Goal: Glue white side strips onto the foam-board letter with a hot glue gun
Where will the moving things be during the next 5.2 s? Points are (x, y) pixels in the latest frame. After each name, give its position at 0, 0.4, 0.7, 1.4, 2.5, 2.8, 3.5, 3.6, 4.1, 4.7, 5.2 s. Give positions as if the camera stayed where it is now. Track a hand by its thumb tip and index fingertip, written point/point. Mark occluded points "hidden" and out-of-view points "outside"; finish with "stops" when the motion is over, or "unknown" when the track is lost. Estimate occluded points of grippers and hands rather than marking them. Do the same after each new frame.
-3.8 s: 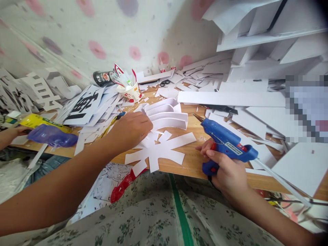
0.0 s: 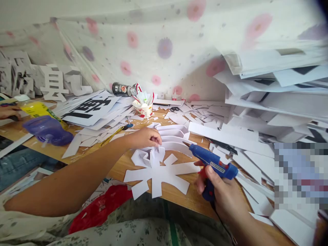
blue hot glue gun: (213, 162) (180, 137) (175, 137) (174, 139) (247, 153) (250, 154) (247, 155) stops
left hand: (159, 146)/(160, 147) (158, 144)/(159, 145) (159, 145)/(159, 145) (159, 145)/(159, 146) (164, 149)/(162, 153) (159, 153)/(163, 155) (160, 153)/(166, 154) (161, 152)/(166, 153) (162, 149)/(162, 154) (160, 148)/(162, 156) (164, 142)/(169, 145)
right hand: (204, 166)/(195, 165) (166, 146)/(172, 142) (164, 145)/(168, 143) (163, 146)/(167, 145) (219, 152)/(225, 151) (223, 154)/(226, 152) stops

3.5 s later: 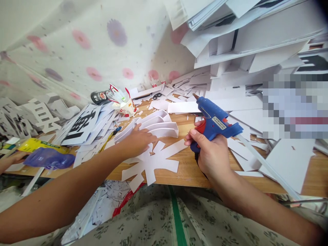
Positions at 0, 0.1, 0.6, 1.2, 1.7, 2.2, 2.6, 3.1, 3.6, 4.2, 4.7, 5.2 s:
blue hot glue gun: (215, 120) (214, 120) (214, 120) (213, 121) (213, 120) (213, 131) (212, 146) (206, 156) stops
white foam-board letter with side strips: (151, 143) (150, 143) (150, 143) (150, 144) (144, 145) (144, 145) (142, 146) (133, 152) stops
left hand: (147, 146)/(154, 145) (148, 145)/(153, 144) (147, 142)/(150, 146) (145, 141)/(150, 148) (140, 136)/(147, 137) (120, 155)/(123, 157) (134, 142)/(137, 144) (156, 147)/(157, 139) (160, 144)/(162, 147) (74, 151)/(72, 148) unknown
right hand: (191, 128)/(196, 126) (191, 129)/(195, 126) (190, 129)/(195, 126) (191, 130)/(195, 127) (191, 130)/(196, 127) (188, 142)/(193, 136) (191, 157)/(196, 150) (189, 174)/(189, 163) (190, 179)/(189, 169) (193, 175)/(191, 166) stops

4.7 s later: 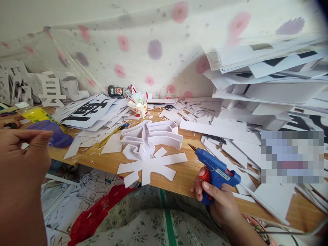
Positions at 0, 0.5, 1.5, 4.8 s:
white foam-board letter with side strips: (149, 148) (149, 148) (155, 143) (147, 149)
right hand: (202, 182)/(198, 176) (202, 183)/(198, 176) (209, 186)/(201, 179) unknown

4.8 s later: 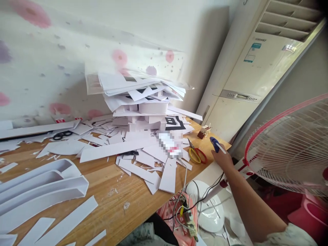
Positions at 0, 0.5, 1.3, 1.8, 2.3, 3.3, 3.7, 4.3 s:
white foam-board letter with side strips: (33, 208) (33, 208) (33, 208) (36, 245) (48, 233) (60, 223) (49, 223) (61, 217)

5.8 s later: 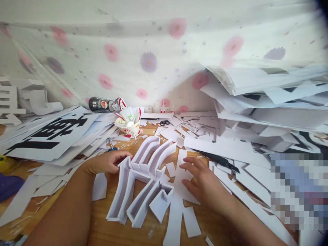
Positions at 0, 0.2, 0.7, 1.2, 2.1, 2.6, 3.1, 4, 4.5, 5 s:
left hand: (125, 171)/(133, 164) (119, 170)/(131, 157) (125, 145)/(125, 147) (128, 146)/(129, 147) (131, 146)/(131, 146) stops
right hand: (185, 179)/(179, 168) (182, 189)/(174, 177) (180, 189)/(170, 185) (181, 157)/(177, 151) (184, 167)/(181, 168) (180, 171)/(175, 170) (177, 173)/(171, 169) (177, 174)/(171, 173) stops

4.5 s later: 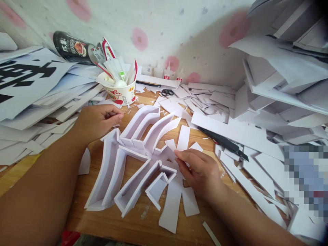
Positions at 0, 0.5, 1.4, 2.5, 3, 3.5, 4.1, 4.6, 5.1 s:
white foam-board letter with side strips: (147, 161) (152, 163) (150, 163) (152, 163) (151, 163) (148, 167) (156, 161) stops
black utility knife: (223, 142) (223, 142) (223, 142) (212, 134) (212, 132) (239, 134) (218, 141) (221, 143) (211, 141)
right hand: (180, 157)/(174, 157) (179, 156)/(173, 158) (180, 156)/(175, 162) (226, 146)/(225, 143) (228, 147)/(224, 140) (208, 142)/(214, 134) (191, 145)/(197, 142) (188, 147)/(193, 145) (187, 146)/(192, 144)

